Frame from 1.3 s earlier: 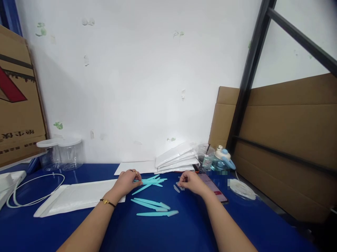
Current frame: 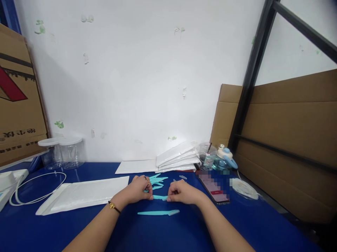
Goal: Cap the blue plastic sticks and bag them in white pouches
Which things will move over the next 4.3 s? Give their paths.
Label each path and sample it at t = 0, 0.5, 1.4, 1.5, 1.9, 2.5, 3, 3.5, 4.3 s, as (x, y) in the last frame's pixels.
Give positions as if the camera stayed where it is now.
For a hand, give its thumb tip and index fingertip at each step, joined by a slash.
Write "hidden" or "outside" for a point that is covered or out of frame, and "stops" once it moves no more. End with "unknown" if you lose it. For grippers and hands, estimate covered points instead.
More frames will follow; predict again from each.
blue plastic stick: (157, 213) (158, 212) (152, 188) (151, 188) (152, 188) (152, 188) (160, 191) (158, 207) (158, 207)
clear plastic cap: (174, 212) (174, 212) (170, 192) (170, 191) (174, 178) (172, 177) (170, 188) (174, 205) (174, 205)
clear plastic cap: (167, 198) (174, 186) hidden hidden hidden hidden hidden hidden hidden
left hand: (154, 198)/(151, 197) (156, 211)/(154, 200) (154, 181)/(150, 187) (154, 180)/(150, 188) (154, 181)/(151, 187) (155, 182)/(152, 188) (160, 195)/(157, 202) (146, 188)/(147, 187) (152, 186)/(150, 193)
right hand: (167, 200)/(170, 200) (175, 201)/(176, 196) (175, 189)/(175, 188) (172, 192)/(171, 191) (174, 179)/(175, 180) (175, 174)/(174, 176) (169, 188)/(171, 190) (176, 190)/(175, 188) (180, 192)/(177, 194)

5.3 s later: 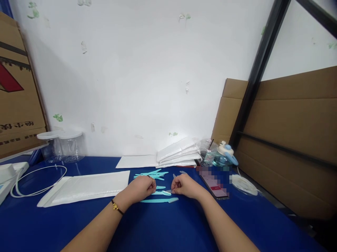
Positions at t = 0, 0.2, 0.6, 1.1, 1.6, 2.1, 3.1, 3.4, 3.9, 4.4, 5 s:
blue plastic stick: (157, 193) (157, 192) (157, 193) (153, 198) stops
blue plastic stick: hidden hidden (157, 185) (154, 185) (155, 187) (155, 187) (158, 181) (158, 177) (158, 177) (159, 181) (156, 190)
clear plastic cap: hidden hidden hidden hidden (170, 180) (171, 178) (175, 168) (170, 171) (170, 170) (168, 178) (165, 191)
left hand: (153, 188)/(154, 193) (152, 189)/(153, 192) (153, 194)/(154, 194) (150, 186)/(148, 185) (149, 187)/(149, 189) (150, 188)/(150, 189) (156, 182)/(154, 183) (156, 180)/(154, 180) (156, 180)/(154, 180) (157, 183)/(155, 183) (150, 191)/(152, 192)
right hand: (174, 193)/(173, 192) (175, 195)/(176, 194) (170, 198)/(171, 196) (182, 173)/(177, 173) (173, 181)/(172, 179) (175, 177)/(173, 178) (177, 166)/(176, 164) (173, 168)/(172, 168) (173, 168)/(172, 168) (172, 169)/(166, 159) (174, 155)/(158, 151)

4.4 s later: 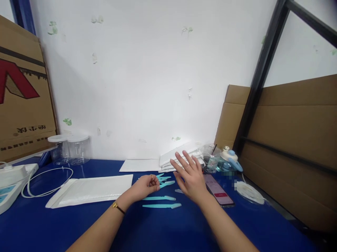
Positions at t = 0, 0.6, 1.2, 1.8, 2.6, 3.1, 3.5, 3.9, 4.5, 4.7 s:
blue plastic stick: (162, 185) (159, 194) (158, 199) (154, 202) (154, 202) (154, 202) (154, 202) (154, 202) hidden hidden
blue plastic stick: hidden hidden hidden (152, 183) (155, 181) (158, 181) (159, 183) (163, 195) stops
clear plastic cap: (171, 182) (167, 195) (167, 198) (168, 198) (168, 198) (168, 198) (168, 198) hidden hidden hidden
clear plastic cap: hidden hidden hidden hidden (179, 177) (175, 181) (172, 184) (176, 197) stops
clear plastic cap: hidden hidden hidden hidden hidden hidden hidden (185, 177) (178, 189) (174, 189)
left hand: (160, 187)/(158, 187) (153, 195)/(155, 196) (156, 200)/(158, 199) (146, 183)/(147, 183) (149, 184)/(149, 184) (153, 182)/(152, 183) (155, 184)/(153, 185) (155, 189)/(154, 185) (152, 185)/(151, 189) (154, 185)/(152, 190)
right hand: (175, 173)/(170, 163) (178, 159)/(163, 156) (181, 161)/(165, 159) (185, 181)/(182, 181) (180, 179)/(178, 180) (177, 182)/(178, 184) (175, 184)/(175, 186) (188, 179)/(187, 182) (183, 190)/(181, 191) (177, 189)/(176, 191)

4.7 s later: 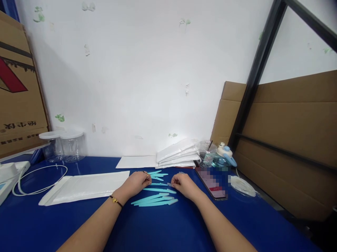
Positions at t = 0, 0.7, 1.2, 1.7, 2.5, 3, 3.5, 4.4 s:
blue plastic stick: hidden hidden (151, 180) (156, 179) (158, 190) (157, 189) hidden hidden
blue plastic stick: hidden hidden hidden hidden hidden (152, 179) (157, 183) (157, 184)
clear plastic cap: hidden hidden (178, 180) (170, 178) (167, 191) (168, 190) hidden hidden
clear plastic cap: hidden hidden hidden hidden hidden (180, 181) (170, 184) (166, 185)
left hand: (150, 181)/(148, 187) (153, 184)/(152, 187) (147, 179)/(147, 180) (152, 178)/(150, 180) (155, 186)/(154, 187) (146, 178)/(148, 178) (152, 182)/(152, 183) (155, 183)/(155, 182)
right hand: (174, 185)/(173, 187) (172, 185)/(170, 185) (181, 181)/(180, 183) (173, 177)/(173, 180) (174, 180)/(171, 182) (182, 182)/(182, 182) (172, 187)/(169, 185) (171, 183)/(169, 182)

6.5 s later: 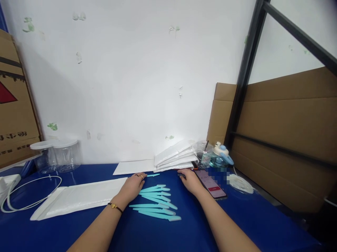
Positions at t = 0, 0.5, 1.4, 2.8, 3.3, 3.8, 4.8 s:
blue plastic stick: (148, 176) (148, 181) (155, 181) hidden hidden hidden hidden
clear plastic cap: (180, 175) (176, 181) (167, 178) hidden hidden hidden hidden
bunch of blue plastic sticks: hidden hidden hidden (166, 202) (164, 209) (199, 231) (193, 217)
white padded pouch: (81, 197) (81, 197) (81, 197) (81, 197) (81, 197) (81, 197) (126, 177)
left hand: (144, 180)/(148, 176) (143, 181)/(145, 184) (146, 184)/(152, 184) (165, 213)/(166, 201) (179, 208)/(174, 214) outside/(158, 229) (118, 168)/(128, 164)
right hand: (182, 176)/(178, 173) (178, 182)/(173, 181) (169, 178)/(168, 177) (176, 206)/(168, 201) (157, 206)/(155, 173) (190, 215)/(193, 237) (178, 205)/(179, 218)

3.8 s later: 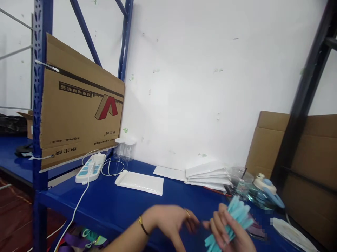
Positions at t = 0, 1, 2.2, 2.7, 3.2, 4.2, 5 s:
bunch of blue plastic sticks: (229, 224) (225, 209) (204, 170) hidden hidden hidden hidden
white padded pouch: (141, 183) (170, 173) (190, 188) (191, 182) (195, 165) (202, 164) (195, 168)
white padded pouch: (170, 173) (170, 173) (170, 173) (170, 173) (170, 173) (167, 172) (159, 192)
left hand: (185, 243)/(193, 217) (165, 165)/(171, 165) (186, 182)/(193, 185) (176, 179)/(189, 185) (178, 174)/(178, 174) (167, 173)/(172, 171) (177, 181)/(179, 166)
right hand: (223, 210)/(224, 228) (215, 196)/(214, 208) (190, 174)/(193, 170) (201, 173)/(197, 167) (213, 158)/(212, 144) (226, 169)/(221, 158) (221, 184)/(218, 179)

